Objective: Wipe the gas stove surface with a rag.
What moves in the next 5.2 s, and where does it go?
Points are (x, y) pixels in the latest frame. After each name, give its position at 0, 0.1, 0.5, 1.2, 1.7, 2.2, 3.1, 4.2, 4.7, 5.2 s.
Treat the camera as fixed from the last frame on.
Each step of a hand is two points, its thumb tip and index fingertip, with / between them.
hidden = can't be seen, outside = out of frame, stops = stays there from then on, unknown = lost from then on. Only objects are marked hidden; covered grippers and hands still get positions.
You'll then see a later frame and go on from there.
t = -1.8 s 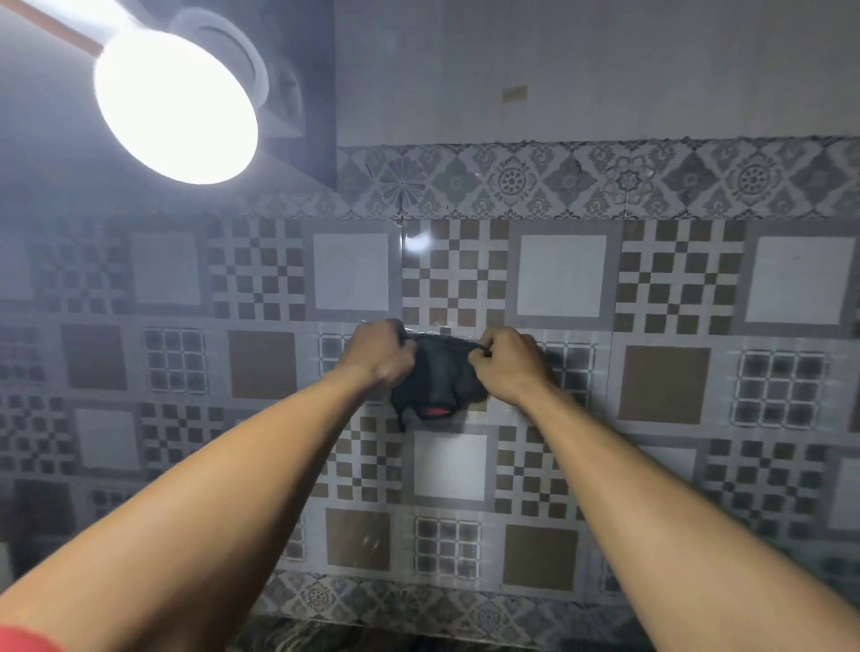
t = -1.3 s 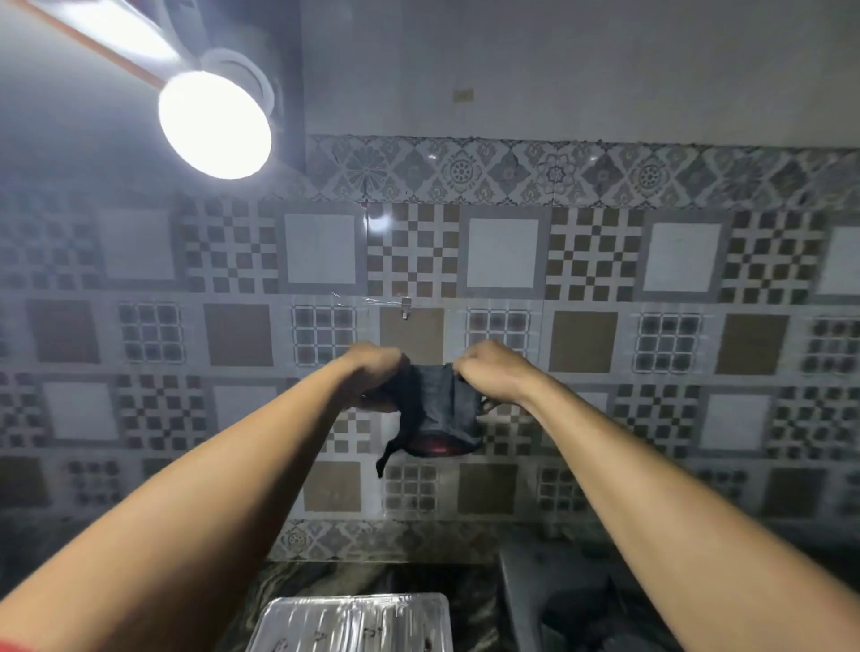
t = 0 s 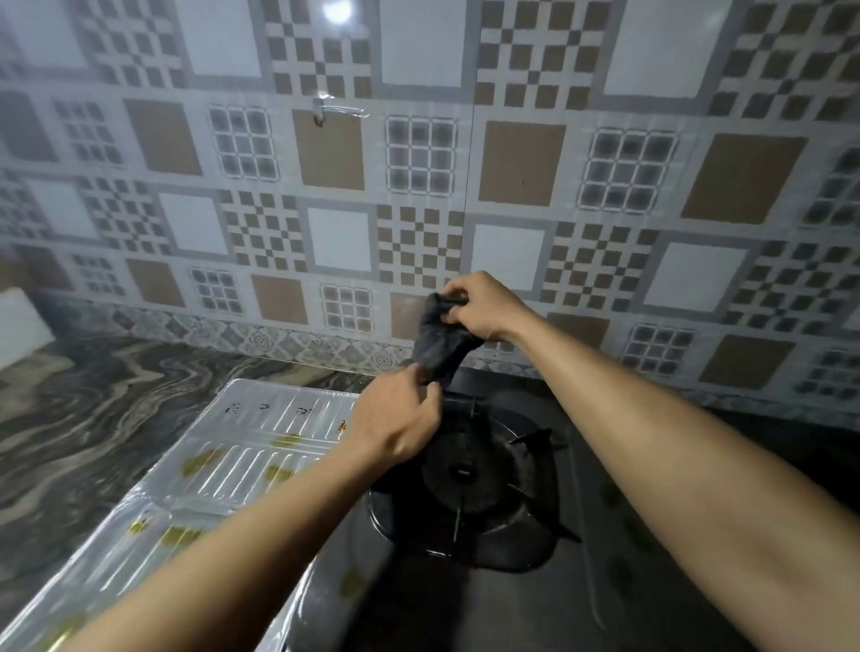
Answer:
dark gray rag: (442, 340) (430, 331) (420, 371) (435, 381) (521, 390) (545, 389) (685, 434) (575, 524) (691, 491) (708, 560)
left hand: (436, 381)/(431, 382) (454, 411)/(435, 384) (466, 432)/(428, 385) (467, 432)/(430, 384) (525, 426)/(498, 384) (562, 450)/(543, 400) (550, 464)/(543, 415) (550, 470)/(533, 422) (559, 483)/(542, 435) (551, 504)/(548, 450)
right hand: (446, 316)/(440, 301) (447, 317)/(432, 305) (423, 372)/(410, 352) (428, 374)/(410, 366) (525, 377)/(505, 375) (554, 394)/(539, 377) (676, 453)/(694, 425) (583, 540)/(566, 499) (700, 510)/(706, 473) (708, 580)/(717, 537)

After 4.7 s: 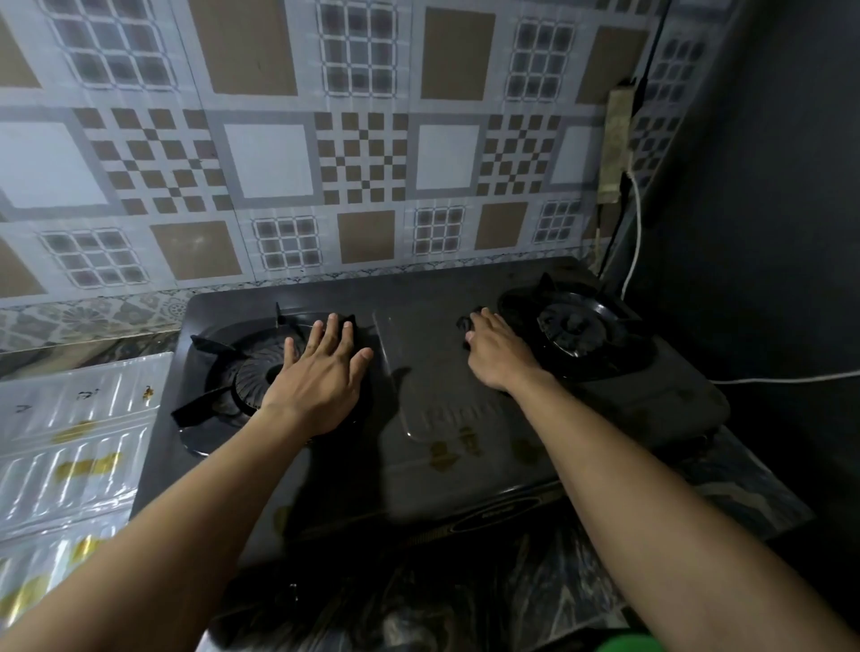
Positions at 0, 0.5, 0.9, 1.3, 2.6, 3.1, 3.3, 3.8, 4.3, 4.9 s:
dark gray rag: (468, 327) (479, 366) (381, 410) (396, 458) (555, 402) (640, 398) (670, 390) (676, 364) (640, 317) (559, 274)
left hand: (364, 352)/(346, 321) (358, 370)/(350, 330) (355, 367)/(352, 334) (354, 367)/(349, 334) (510, 407)/(493, 370) (516, 411)/(499, 372) (515, 411)/(500, 373) (497, 388)/(471, 347) (495, 382)/(451, 341) (511, 375)/(468, 328)
right hand: (473, 336)/(476, 310) (479, 379)/(484, 350) (374, 429)/(374, 396) (404, 461)/(396, 427) (566, 408)/(556, 379) (653, 404)/(646, 382) (679, 394)/(672, 375) (688, 363)/(675, 347) (645, 313)/(625, 305) (563, 269)/(538, 263)

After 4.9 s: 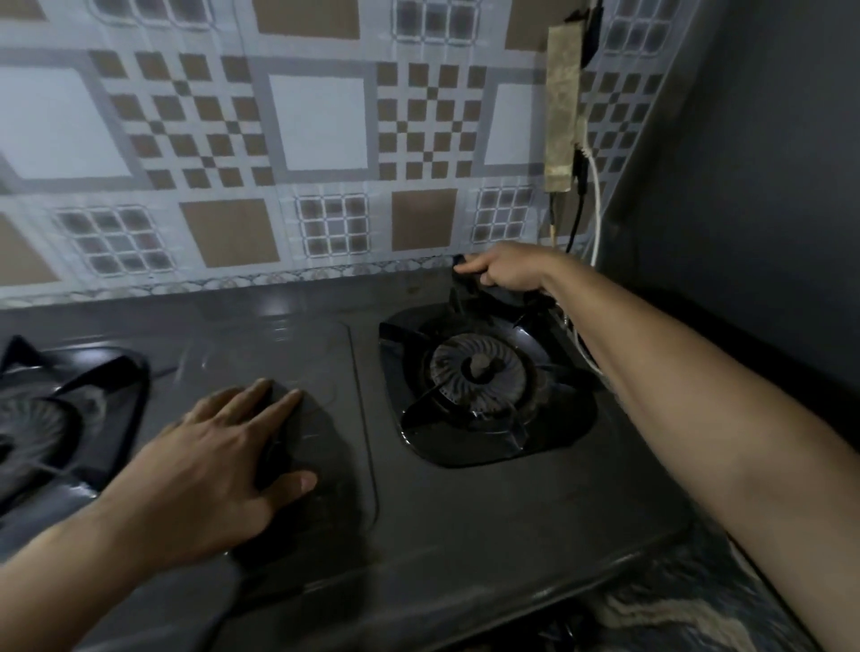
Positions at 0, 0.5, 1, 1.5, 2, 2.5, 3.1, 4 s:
dark gray rag: (484, 286) (353, 301) (280, 309) (135, 458) (57, 609) outside outside hidden
left hand: (315, 476)/(302, 377) (316, 467)/(291, 369) (242, 443)/(237, 371) outside outside outside outside unknown
right hand: (488, 281)/(458, 271) (365, 307)/(331, 293) (304, 296)/(255, 294) (130, 456)/(126, 422) (35, 650)/(88, 566) outside outside unknown

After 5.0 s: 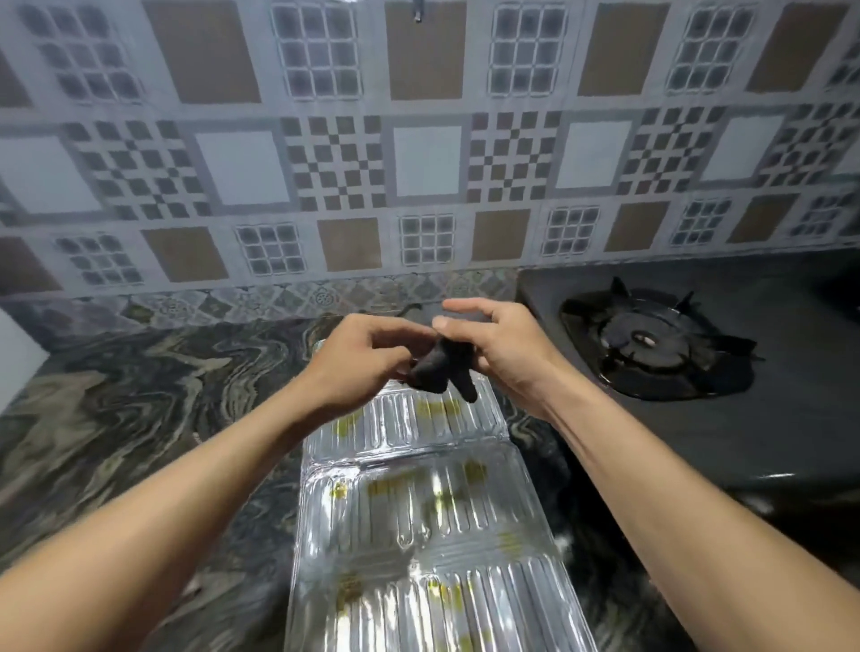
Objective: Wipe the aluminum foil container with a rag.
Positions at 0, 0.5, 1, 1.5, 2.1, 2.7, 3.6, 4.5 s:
dark gray rag: (443, 356) (385, 334) (332, 362) (338, 363) (433, 339) (370, 356) (339, 418) (458, 391)
left hand: (399, 363)/(445, 341) (335, 378)/(331, 340) (312, 408)/(313, 341) (314, 410)/(316, 348) (315, 411)/(317, 348) (316, 410)/(320, 348) (316, 470)/(314, 393) (319, 474)/(316, 392)
right hand: (434, 328)/(440, 306) (398, 328)/(389, 308) (329, 367)/(331, 345) (332, 367)/(333, 344) (430, 346)/(437, 327) (361, 365)/(362, 342) (339, 430)/(326, 407) (457, 415)/(464, 378)

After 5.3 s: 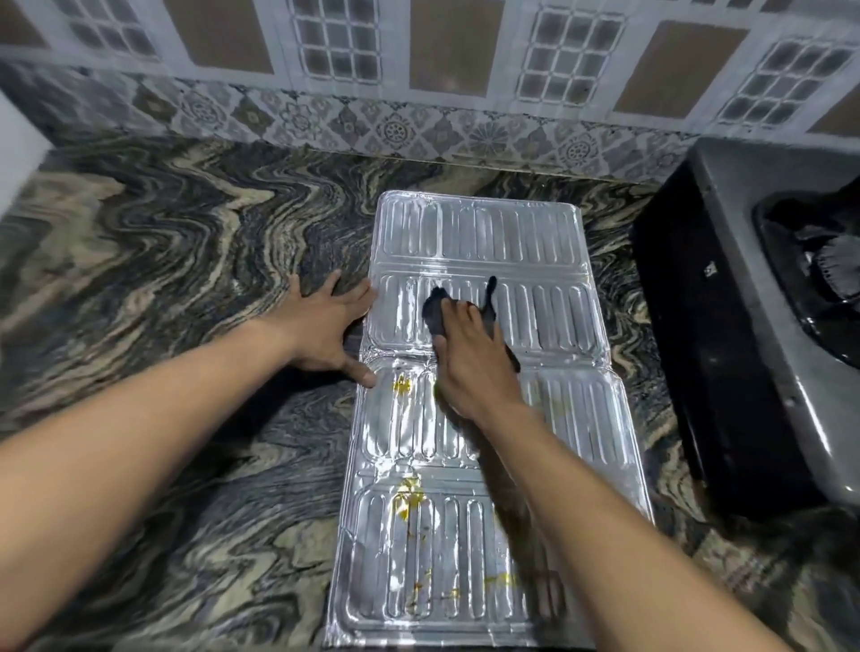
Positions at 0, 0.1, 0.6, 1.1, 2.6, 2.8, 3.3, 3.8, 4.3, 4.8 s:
dark gray rag: (447, 317) (410, 319) (395, 353) (447, 392) (418, 389) (397, 379) (403, 503) (544, 466) (459, 512) (430, 598)
left hand: (376, 386)/(377, 285) (374, 386)/(376, 287) (362, 371)/(375, 285) (360, 372)/(376, 285) (351, 395)/(376, 334) (344, 393)/(371, 333) (344, 392)/(373, 333) (370, 455)/(400, 384) stops
right hand: (442, 341)/(449, 297) (407, 339)/(407, 300) (422, 361)/(382, 332) (469, 440)/(438, 366) (394, 431)/(405, 359) (383, 419)/(376, 351) (401, 539)/(389, 476) (543, 489)/(549, 438) (450, 546)/(459, 480) (445, 636)/(402, 586)

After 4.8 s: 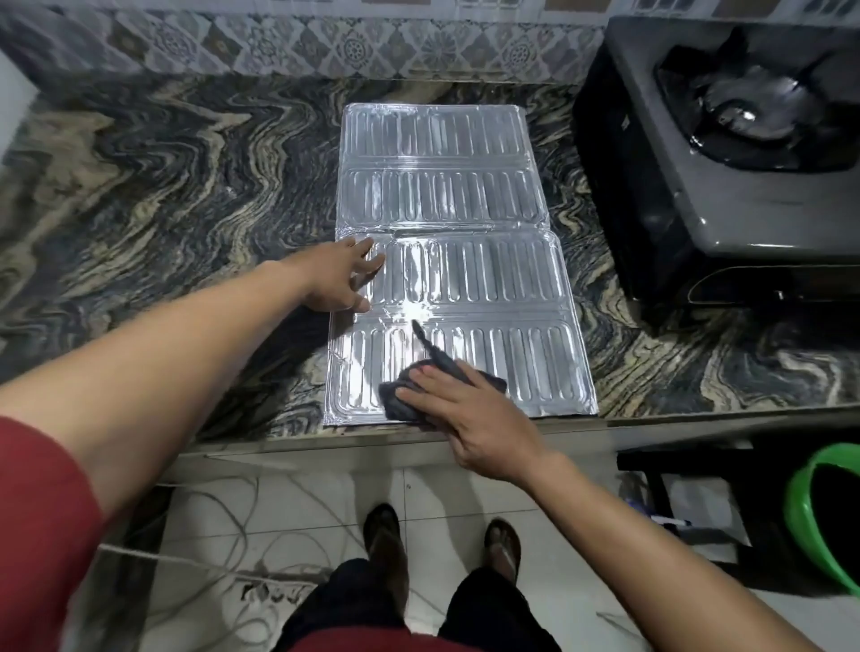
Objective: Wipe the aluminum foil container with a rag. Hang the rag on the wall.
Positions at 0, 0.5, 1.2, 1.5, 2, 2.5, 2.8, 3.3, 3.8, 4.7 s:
dark gray rag: (425, 390) (528, 362) (627, 278) (668, 218) (771, 29) outside outside outside outside outside
left hand: (369, 304)/(383, 250) (372, 303)/(391, 252) (590, 251)/(575, 252) (660, 124)/(669, 137) outside outside outside outside outside outside
right hand: (440, 417)/(401, 382) (548, 369)/(526, 347) (649, 243)/(635, 218) (698, 184)/(695, 134) outside outside outside outside outside outside

